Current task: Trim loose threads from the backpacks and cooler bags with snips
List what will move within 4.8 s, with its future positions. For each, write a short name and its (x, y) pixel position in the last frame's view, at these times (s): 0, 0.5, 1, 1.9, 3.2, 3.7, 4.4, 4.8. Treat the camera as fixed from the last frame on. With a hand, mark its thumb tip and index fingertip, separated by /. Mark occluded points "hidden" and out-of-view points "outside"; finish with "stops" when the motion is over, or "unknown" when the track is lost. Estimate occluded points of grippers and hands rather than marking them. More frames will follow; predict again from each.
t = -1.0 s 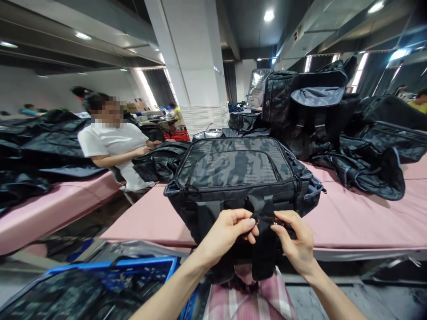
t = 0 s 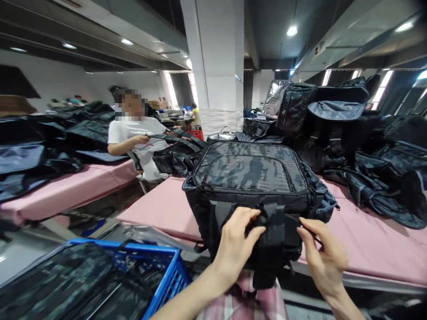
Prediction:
black camouflage backpack: (255, 200) (251, 202) (245, 199) (248, 202) hidden (234, 207) (256, 223) (255, 228)
small black thread snips: (306, 228) (249, 222) (233, 217) (236, 224) (254, 227) (319, 255) (297, 201) (314, 213)
left hand: (258, 233)/(259, 224) (231, 228)/(230, 223) (228, 229)/(235, 225) (229, 230)/(226, 231) unknown
right hand: (300, 231)/(298, 223) (256, 225)/(250, 218) (244, 219)/(239, 219) (244, 226)/(241, 224) (259, 226)/(256, 226) (312, 244)/(305, 240) (293, 200)/(293, 198) (304, 212)/(299, 210)

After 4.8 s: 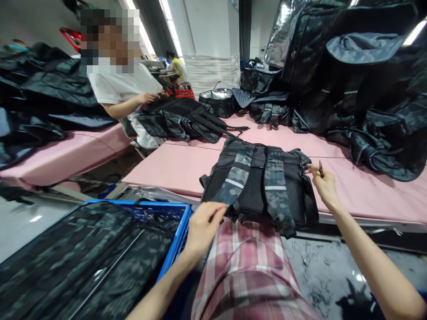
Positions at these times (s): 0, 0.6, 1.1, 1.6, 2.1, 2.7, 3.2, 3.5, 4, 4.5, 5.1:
small black thread snips: (321, 170) (289, 210) (275, 209) (270, 213) (275, 208) (269, 217) (280, 210) (271, 218) (269, 218) (269, 215) (262, 219)
left hand: (225, 208)/(227, 207) (274, 219)/(272, 219) (267, 221)/(266, 218) (264, 222)/(264, 220) (252, 217)/(249, 214) (255, 216)/(257, 213) (263, 224)/(264, 219) (238, 225)/(239, 217) (242, 207)/(245, 214) (243, 211)/(243, 213) (235, 211)/(240, 213)
right hand: (311, 169)/(305, 168) (282, 218)/(280, 205) (278, 212)/(276, 210) (273, 216)/(271, 212) (275, 211)/(272, 207) (276, 220)/(272, 213) (275, 217)/(269, 205) (274, 217)/(262, 219) (265, 219)/(261, 217) (265, 217)/(262, 217) (264, 220)/(258, 220)

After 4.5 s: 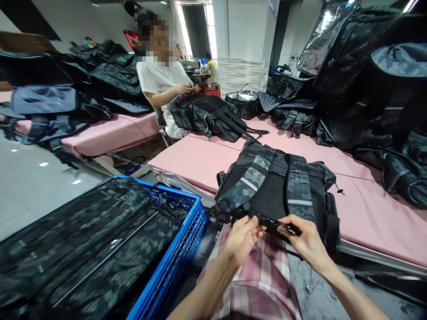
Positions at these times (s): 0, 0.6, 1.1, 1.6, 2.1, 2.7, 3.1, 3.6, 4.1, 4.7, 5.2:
small black thread snips: (287, 228) (278, 230) (275, 228) (273, 210) (285, 210) (297, 212) (304, 211) (287, 209) (288, 208) (290, 207) (286, 209)
left hand: (260, 217)/(258, 219) (250, 215)/(255, 219) (259, 229)/(264, 233) (259, 216)/(261, 212) (263, 218)/(267, 216) (279, 214)/(282, 221) (270, 202)/(271, 208) (272, 204)/(273, 211) (272, 203)/(273, 212) (272, 207)/(275, 205) (273, 208)/(277, 207)
right hand: (282, 229)/(278, 228) (280, 232)/(273, 230) (268, 227)/(261, 221) (275, 212)/(274, 207) (274, 213)/(272, 208) (284, 209)/(280, 213) (299, 211)/(297, 200) (295, 211)/(290, 207) (298, 212)/(292, 205) (298, 210)/(294, 204) (296, 213)/(291, 207)

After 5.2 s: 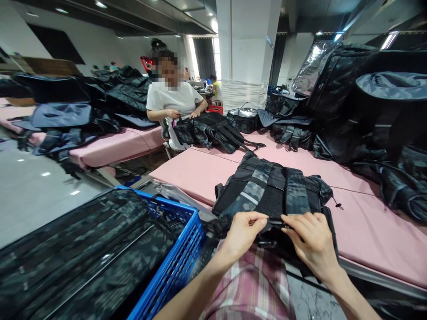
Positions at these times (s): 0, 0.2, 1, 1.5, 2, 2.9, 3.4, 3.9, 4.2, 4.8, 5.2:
black camouflage backpack: (277, 201) (275, 204) (266, 206) (264, 206) (265, 205) (266, 205) (267, 206) (269, 205) (270, 206) (268, 204) (269, 207)
small black thread snips: (278, 221) (280, 224) (242, 220) (236, 219) (230, 221) (225, 218) (224, 215) (222, 215) (226, 215) (241, 206) (255, 203)
left hand: (266, 220)/(270, 219) (268, 232)/(275, 231) (219, 223)/(222, 230) (223, 225)/(221, 225) (220, 224)/(224, 228) (210, 221)/(209, 227) (198, 219)/(202, 216) (212, 216)/(215, 220) (193, 216)/(193, 224) (212, 226)/(217, 217) (217, 191)/(219, 201)
right hand: (288, 225)/(282, 219) (290, 227)/(286, 221) (241, 222)/(242, 219) (239, 219)/(240, 217) (234, 220)/(235, 217) (230, 217)/(231, 217) (228, 215)/(229, 213) (224, 216)/(226, 217) (229, 215)/(230, 215) (239, 207)/(238, 205) (254, 202)/(251, 195)

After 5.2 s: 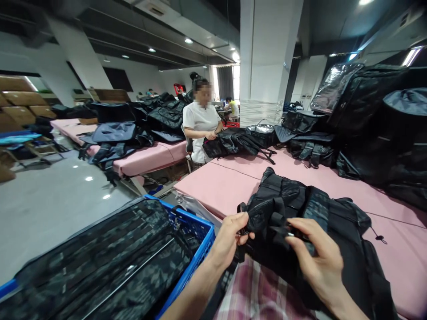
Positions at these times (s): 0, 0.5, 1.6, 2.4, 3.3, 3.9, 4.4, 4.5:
black camouflage backpack: (310, 240) (318, 245) (318, 251) (302, 241) (314, 241) (313, 242) (310, 239) (311, 237)
small black thread snips: (294, 233) (296, 225) (279, 243) outside (362, 307) (368, 312) (362, 286) (357, 284)
left hand: (251, 214)/(251, 225) (259, 209)/(251, 221) (262, 209)/(257, 222) (349, 316)/outside (342, 293)/(337, 306) (334, 288)/(329, 303) outside/(314, 316) outside/(312, 317)
right hand: (292, 232)/(289, 223) (307, 233)/(302, 225) (281, 233)/(276, 226) (364, 313)/(357, 298) (374, 319)/(375, 315) (373, 312)/(368, 308) (350, 287)/(357, 304) (347, 285)/(355, 304)

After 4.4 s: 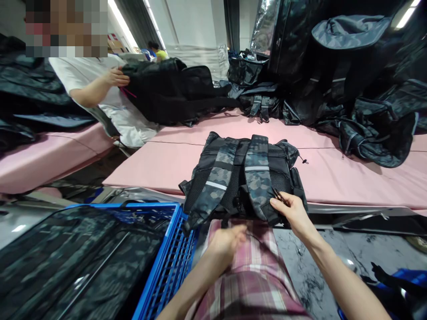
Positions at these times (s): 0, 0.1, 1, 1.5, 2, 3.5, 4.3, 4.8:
black camouflage backpack: (244, 180) (244, 178) (245, 179) (245, 179) (245, 183) (243, 191) (248, 199) (251, 204)
small black thread snips: (279, 196) (275, 197) (238, 196) (237, 194) (228, 231) (291, 223) (282, 175) (252, 176)
left hand: (247, 236)/(251, 229) (242, 239)/(249, 230) (209, 192)/(210, 189) (208, 191)/(213, 188) (217, 193)/(224, 192) unknown
right hand: (270, 201)/(276, 209) (267, 201)/(275, 209) (246, 198)/(244, 195) (243, 198)/(241, 195) (226, 215)/(224, 212) (283, 218)/(280, 207) (287, 176)/(285, 175) (257, 174)/(257, 174)

